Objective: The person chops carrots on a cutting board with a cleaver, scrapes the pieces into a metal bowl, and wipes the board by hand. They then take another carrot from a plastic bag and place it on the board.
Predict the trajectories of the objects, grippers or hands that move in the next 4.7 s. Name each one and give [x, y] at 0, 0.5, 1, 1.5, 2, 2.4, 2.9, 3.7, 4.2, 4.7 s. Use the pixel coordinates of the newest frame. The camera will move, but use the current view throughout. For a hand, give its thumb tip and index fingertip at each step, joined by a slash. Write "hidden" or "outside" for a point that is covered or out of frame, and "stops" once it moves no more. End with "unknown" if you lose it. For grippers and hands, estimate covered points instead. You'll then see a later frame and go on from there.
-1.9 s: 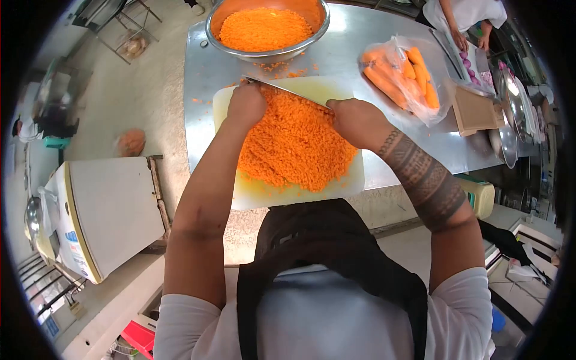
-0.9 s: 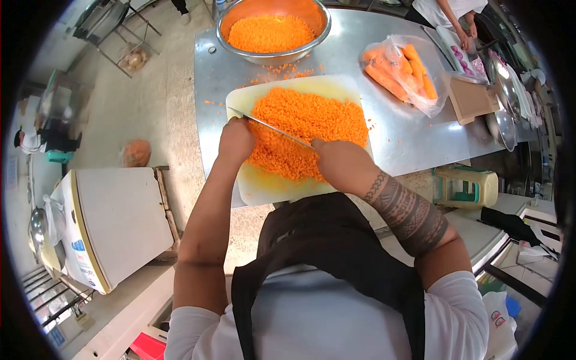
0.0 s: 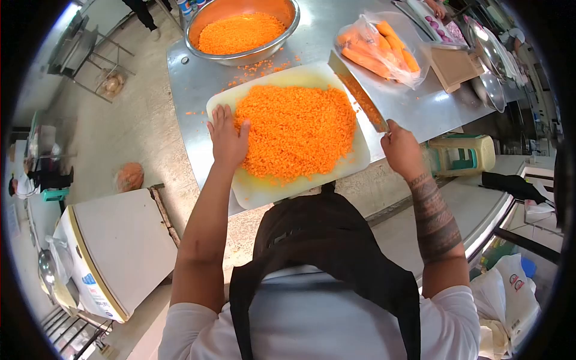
steel cleaver: [362, 96] [290, 89] [275, 108] [267, 123] [309, 132] [297, 147] [367, 127] [309, 96] [282, 115] [351, 82]
left hand: [244, 120]/[224, 107] [258, 90]/[256, 82] [239, 110]/[240, 105] [230, 125]/[233, 116] [278, 166]/[275, 162] [292, 173]/[289, 171] [240, 148]/[235, 137] [271, 89]/[269, 81] [250, 103]/[250, 98] [239, 106]/[224, 95]
right hand: [386, 135]/[384, 126] [336, 110]/[331, 104] [316, 129]/[311, 123] [310, 150]/[308, 142] [343, 173]/[349, 169] [327, 186]/[331, 182] [381, 176]/[385, 172] [336, 131]/[340, 127] [310, 148]/[313, 144] [378, 109]/[379, 105]

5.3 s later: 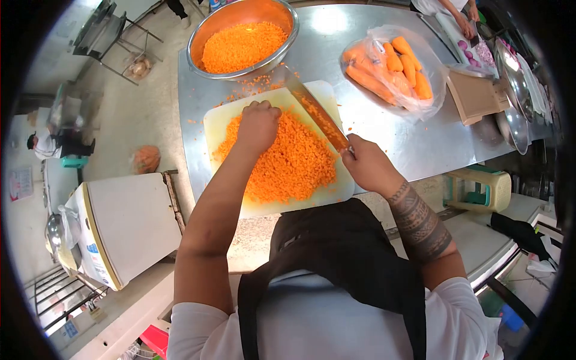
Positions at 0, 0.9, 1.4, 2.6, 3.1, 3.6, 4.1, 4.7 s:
steel cleaver: [319, 114] [311, 138] [295, 139] [334, 116] [315, 118] [321, 119] [306, 134] [300, 135]
left hand: [276, 119]/[277, 115] [290, 113]/[295, 107] [281, 114]/[284, 109] [295, 118]/[294, 101] [292, 105]/[296, 103] [295, 111]/[295, 109] [279, 101]/[280, 100] [276, 115]/[277, 112]
right hand: [345, 153]/[351, 149] [318, 190]/[328, 167] [301, 181]/[309, 170] [346, 164]/[351, 144] [325, 164]/[329, 150] [334, 166]/[339, 154] [318, 179]/[324, 160] [311, 175]/[316, 164]

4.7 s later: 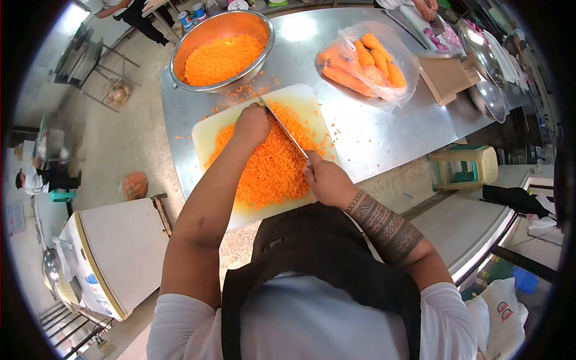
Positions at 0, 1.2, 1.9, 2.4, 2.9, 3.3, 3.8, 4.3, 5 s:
steel cleaver: [288, 133] [283, 130] [282, 152] [336, 136] [323, 155] [302, 136] [290, 131] [310, 119] [304, 125]
pile of chopped carrots: [272, 158] [272, 158] [272, 158] [264, 155] [260, 159] [271, 162] stops
left hand: [262, 121]/[262, 118] [240, 126]/[237, 124] [252, 152]/[250, 146] [299, 192]/[287, 160] [305, 135]/[300, 121] [274, 118]/[275, 116] [264, 124]/[266, 121] [240, 125]/[232, 116] [270, 113]/[271, 111]
right hand: [304, 169]/[307, 159] [320, 151]/[317, 143] [322, 175]/[322, 166] [364, 181]/[363, 167] [330, 201]/[337, 186] [317, 177]/[323, 176] [307, 163]/[314, 161] [336, 151]/[340, 145] [338, 155]/[339, 148]

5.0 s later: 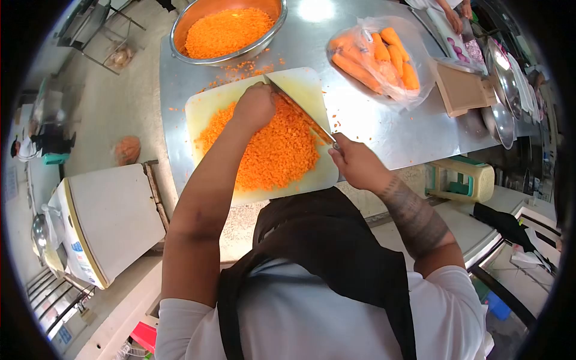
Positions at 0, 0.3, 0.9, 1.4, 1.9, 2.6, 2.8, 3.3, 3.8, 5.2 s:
steel cleaver: [303, 114] [298, 113] [279, 108] [257, 121] [237, 133] [318, 112] [270, 105] [246, 128] [247, 137] [250, 132]
pile of chopped carrots: [270, 147] [270, 147] [270, 147] [270, 147] [270, 147] [263, 138] [257, 145] [252, 145] stops
left hand: [269, 95]/[271, 93] [260, 98]/[262, 93] [250, 97]/[253, 96] [229, 107]/[233, 104] [214, 116]/[219, 114] [232, 107]/[228, 91] [240, 95]/[240, 85] [214, 116]/[218, 112] [207, 122]/[210, 116] [226, 116]/[229, 112]
right hand: [334, 152]/[337, 144] [327, 153]/[332, 148] [305, 147]/[312, 144] [282, 160]/[293, 157] [262, 174]/[272, 169] [332, 158]/[337, 146] [299, 144]/[303, 132] [278, 163]/[286, 158] [276, 180]/[284, 172] [274, 176]/[284, 173]

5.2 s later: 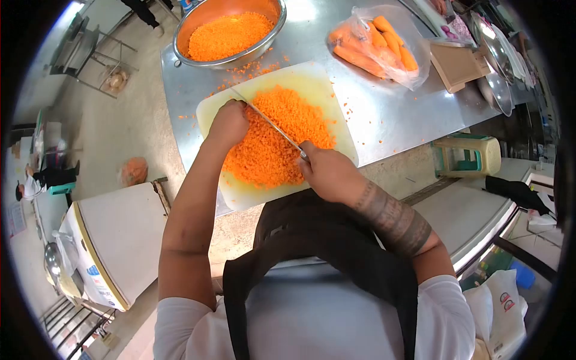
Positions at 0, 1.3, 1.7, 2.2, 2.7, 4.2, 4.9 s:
steel cleaver: [271, 123] [351, 100] [356, 115] [341, 117] [293, 102] [351, 120] [283, 115]
left hand: [241, 115]/[243, 111] [297, 180]/[285, 149] [337, 159]/[335, 131] [243, 102]/[228, 89] [264, 92]/[264, 92] [244, 105]/[237, 88] [249, 102]/[252, 100]
right hand: [301, 164]/[309, 161] [383, 138]/[382, 138] [375, 160]/[373, 159] [352, 165]/[356, 153] [317, 140]/[326, 139] [363, 168]/[367, 158] [315, 153]/[324, 151]

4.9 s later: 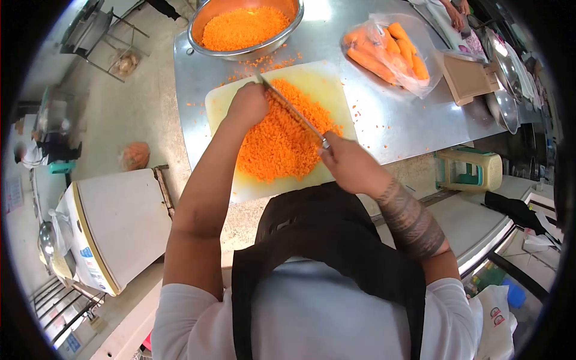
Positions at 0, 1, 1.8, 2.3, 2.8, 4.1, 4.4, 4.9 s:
steel cleaver: [293, 111] [321, 115] [354, 124] [315, 81] [290, 114] [310, 101] [298, 102] [318, 76]
metal bowl of diced carrots: [246, 24] [245, 22] [241, 30] [170, 102] [211, 253] [278, 229] [291, 213] [300, 202]
left hand: [260, 95]/[262, 94] [223, 45]/[223, 47] [222, 60]/[226, 57] [168, 169]/[165, 155] [243, 287]/[235, 278] [284, 265]/[283, 257] [288, 248]/[288, 241] [293, 235]/[291, 229]
right hand: [322, 151]/[330, 150] [331, 158]/[337, 153] [366, 180]/[369, 177] [336, 104]/[338, 97] [337, 128]/[343, 122] [358, 115]/[362, 109] [341, 111]/[346, 106] [367, 96]/[369, 92]

